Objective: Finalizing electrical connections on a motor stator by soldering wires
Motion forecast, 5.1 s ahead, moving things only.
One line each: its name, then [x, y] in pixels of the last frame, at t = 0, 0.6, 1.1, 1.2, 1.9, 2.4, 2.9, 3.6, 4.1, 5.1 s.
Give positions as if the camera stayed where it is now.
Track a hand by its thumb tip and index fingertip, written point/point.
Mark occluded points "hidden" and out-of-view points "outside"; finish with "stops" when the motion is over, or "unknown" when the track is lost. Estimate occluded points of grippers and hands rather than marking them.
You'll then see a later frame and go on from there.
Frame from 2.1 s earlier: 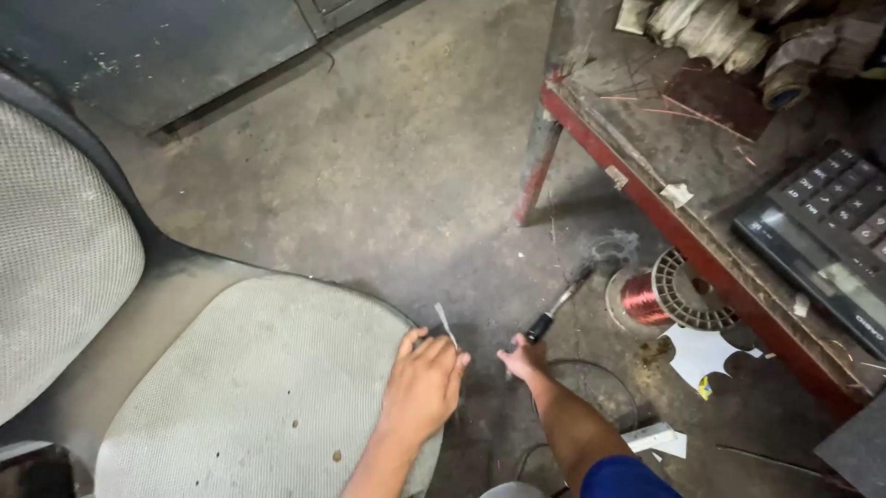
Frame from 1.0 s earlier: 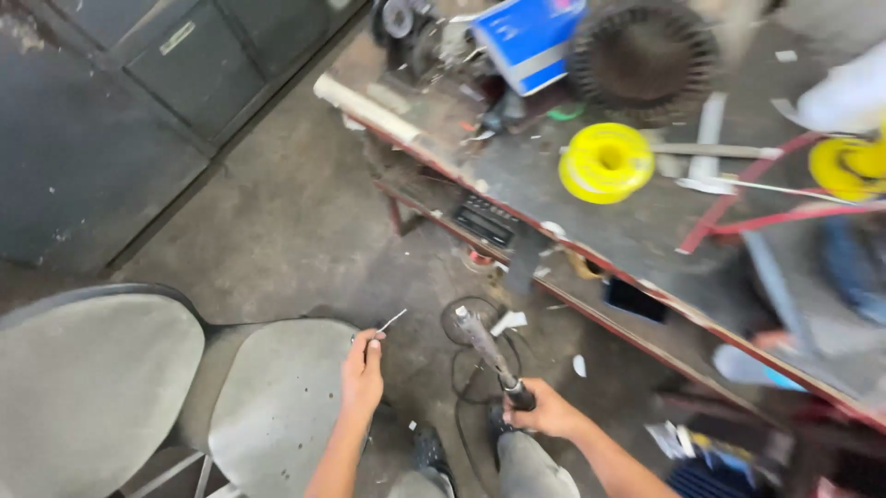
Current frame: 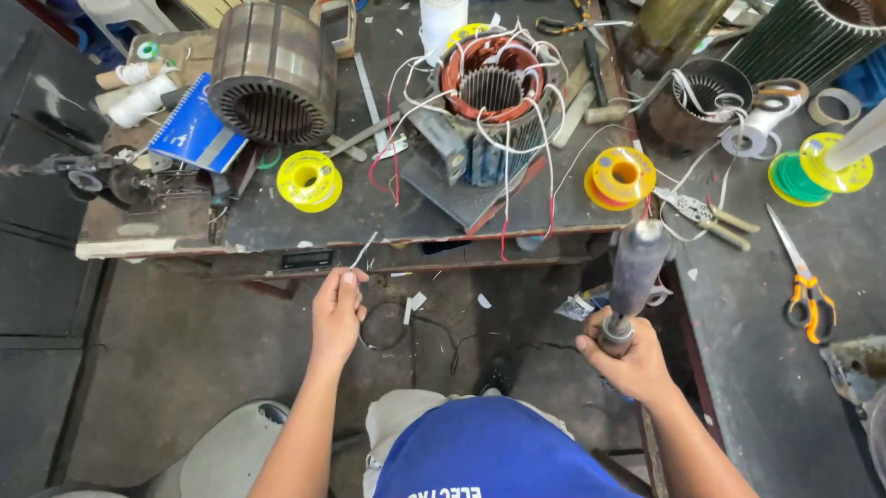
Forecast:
large soldering iron: [630, 288] [522, 261] [487, 248] [483, 247] [463, 261] [473, 249] [466, 261] [471, 268] [454, 262] [469, 263]
short piece of solder wire: [361, 253] [326, 153] [337, 157] [339, 161] [336, 156] [348, 163] [351, 151] [370, 132] [328, 138] [353, 145]
white-sleeved red stator lead wire: [389, 140] [389, 140] [377, 142] [376, 136] [365, 116] [371, 126] [377, 150] [388, 147] [370, 140] [370, 140]
left hand: [347, 278]/[366, 281] [329, 166]/[345, 170] [345, 167]/[353, 167] [353, 164]/[357, 147] [351, 121]/[351, 120] [358, 133]/[360, 131] [372, 144]/[386, 151] [387, 162]/[391, 163] [333, 144]/[346, 132] [208, 49]/[226, 60]
right hand: [580, 340]/[589, 345] [495, 324]/[499, 321] [479, 302]/[488, 305] [479, 299]/[489, 302] [433, 312]/[437, 315] [445, 300]/[451, 303] [437, 310]/[445, 314] [441, 315]/[450, 321] [439, 307]/[446, 310] [441, 306]/[448, 315]

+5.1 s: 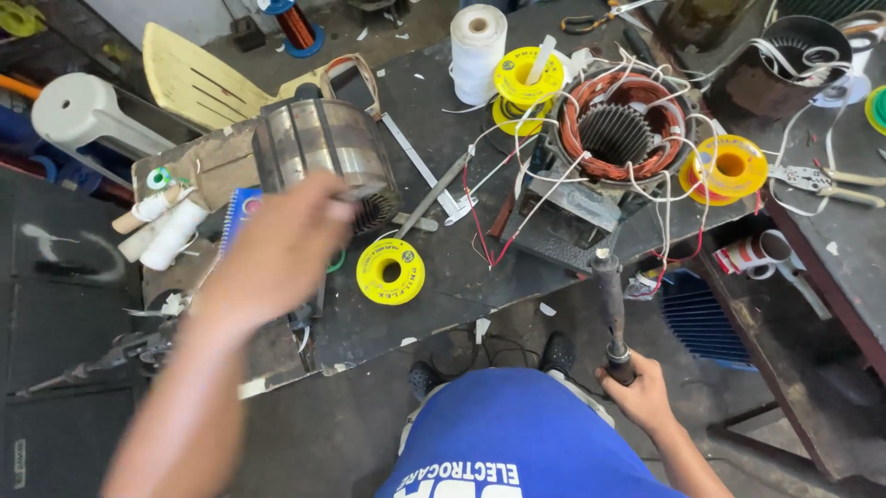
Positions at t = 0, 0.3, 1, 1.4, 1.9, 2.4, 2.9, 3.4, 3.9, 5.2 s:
large soldering iron: [613, 315] [613, 317] [564, 291] [558, 293] [555, 290] [554, 282] [548, 275] [547, 275] [545, 273] [538, 277]
short piece of solder wire: [478, 239] [487, 239] [459, 245] [459, 245] [457, 245] [460, 244] [468, 206] [484, 212] [481, 214] [453, 217]
white-sleeved red stator lead wire: [514, 237] [514, 238] [506, 237] [508, 234] [508, 232] [505, 232] [500, 214] [500, 214] [500, 214] [496, 220]
left hand: [345, 209]/[356, 210] [488, 254]/[491, 258] [455, 262]/[464, 264] [455, 261]/[464, 264] [454, 262]/[462, 267] [454, 263]/[463, 266] [452, 217]/[465, 209] [459, 218]/[473, 218] [456, 215]/[466, 220] [470, 241]/[472, 229]
right hand: [600, 371]/[615, 380] [607, 368]/[621, 373] [573, 341]/[583, 339] [570, 340]/[581, 338] [569, 337]/[580, 336] [565, 332]/[579, 332] [561, 329]/[572, 327] [558, 327]/[570, 324] stops

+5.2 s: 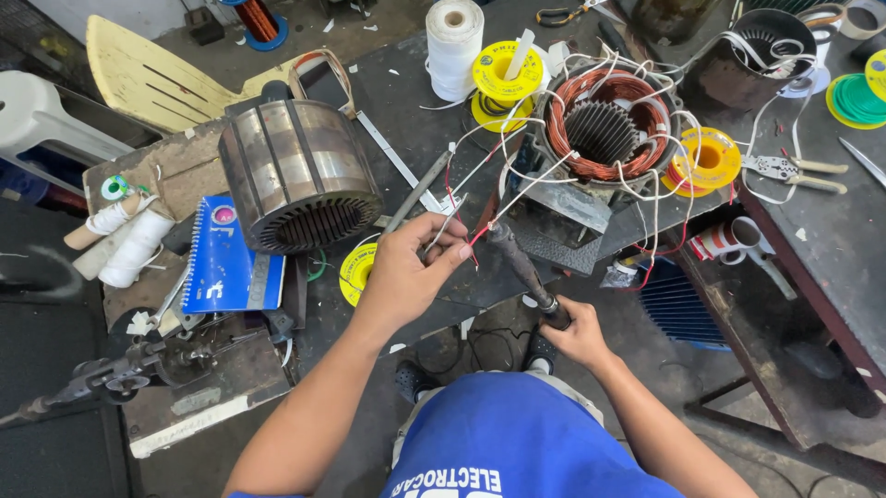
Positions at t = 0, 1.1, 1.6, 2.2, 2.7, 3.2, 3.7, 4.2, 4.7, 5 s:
short piece of solder wire: [446, 224] [483, 228] stops

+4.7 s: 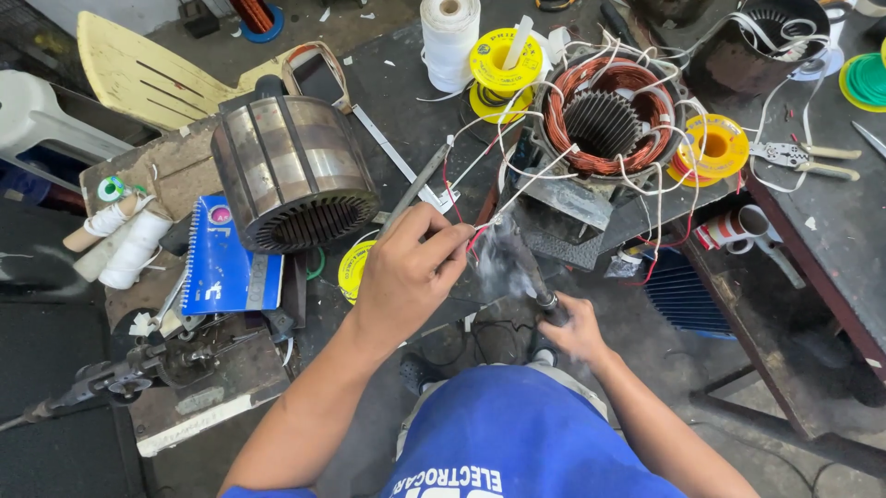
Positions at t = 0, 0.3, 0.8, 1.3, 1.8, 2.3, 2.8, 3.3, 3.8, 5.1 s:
large soldering iron: [530, 270] [531, 270] [531, 269] [531, 270] [530, 270] [526, 271] [531, 274] [529, 277] [527, 279] [629, 318]
short piece of solder wire: [480, 227] [481, 225] [488, 221] [491, 219] [441, 228] hidden hidden hidden hidden hidden
white-sleeved red stator lead wire: [494, 217] [494, 217] [494, 217] [494, 217] [494, 217] [483, 220] [487, 224] [492, 227] [495, 226] [476, 200]
left hand: [458, 238]/[469, 234] [457, 238]/[468, 235] [464, 231]/[477, 229] [471, 229]/[482, 225] [457, 239]/[458, 212] [464, 258]/[471, 244] [466, 261]/[472, 249] [465, 261]/[472, 248] [463, 258]/[470, 249] [473, 311]/[494, 301]
right hand: [542, 321]/[550, 318] [541, 322]/[553, 317] [543, 322]/[551, 317] [540, 323]/[550, 315] [542, 323]/[550, 318] [540, 318]/[551, 316] [544, 319]/[556, 316] [538, 325]/[550, 324] [537, 335]/[545, 332] [596, 375]/[606, 376]

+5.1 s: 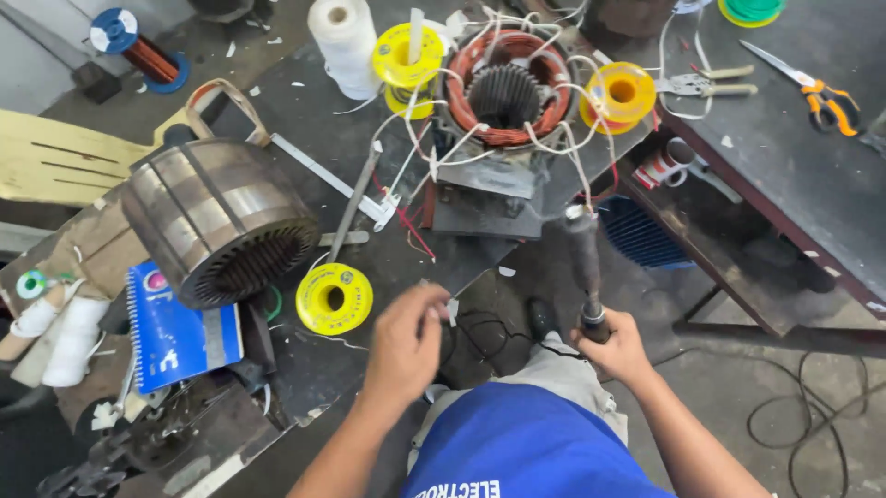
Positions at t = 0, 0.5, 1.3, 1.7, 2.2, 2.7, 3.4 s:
large soldering iron: [588, 274] [706, 198] [630, 252] [608, 258] [607, 256] stops
short piece of solder wire: hidden [542, 244] [568, 326] [585, 346] [590, 334] [602, 336] [599, 328]
white-sleeved red stator lead wire: [586, 187] [586, 187] [606, 253] [613, 251] [620, 242] [625, 237] [621, 235]
left hand: [432, 310]/[450, 294] [555, 251]/[564, 236] [585, 322]/[591, 305] [602, 324]/[601, 304] [615, 318]/[617, 305] [625, 317]/[626, 304] [626, 315]/[626, 303]
right hand: [572, 336]/[582, 334] [701, 262]/[706, 261] [661, 304]/[667, 299] [650, 302]/[654, 296] [652, 293]/[659, 286] [645, 290]/[651, 283] [640, 289]/[650, 282]

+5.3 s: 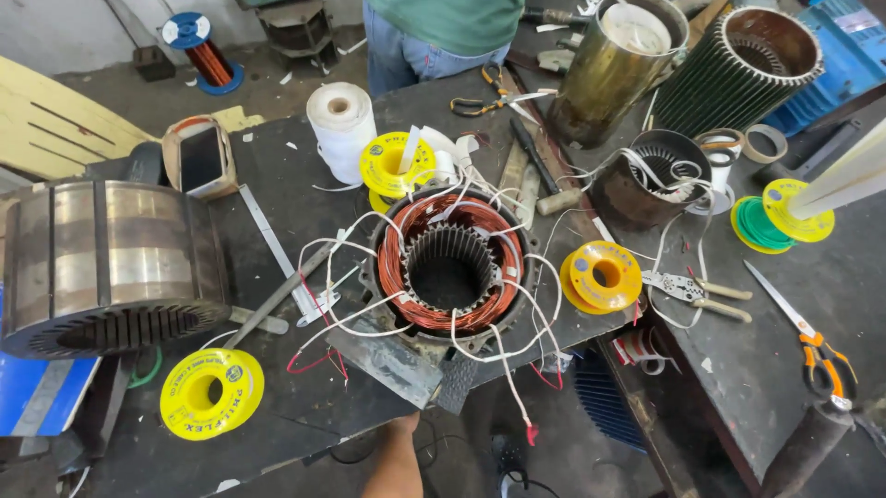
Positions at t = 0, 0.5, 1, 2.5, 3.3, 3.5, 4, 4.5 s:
large soldering iron: hidden hidden [724, 441] [549, 435] [530, 435] stops
short piece of solder wire: hidden hidden [409, 417] outside outside outside outside outside
white-sleeved red stator lead wire: [521, 407] [521, 407] [521, 407] [474, 481] [479, 494] outside stops
left hand: [423, 423]/[424, 403] [426, 394]/[431, 377] [423, 414]/[428, 416] outside outside outside outside outside

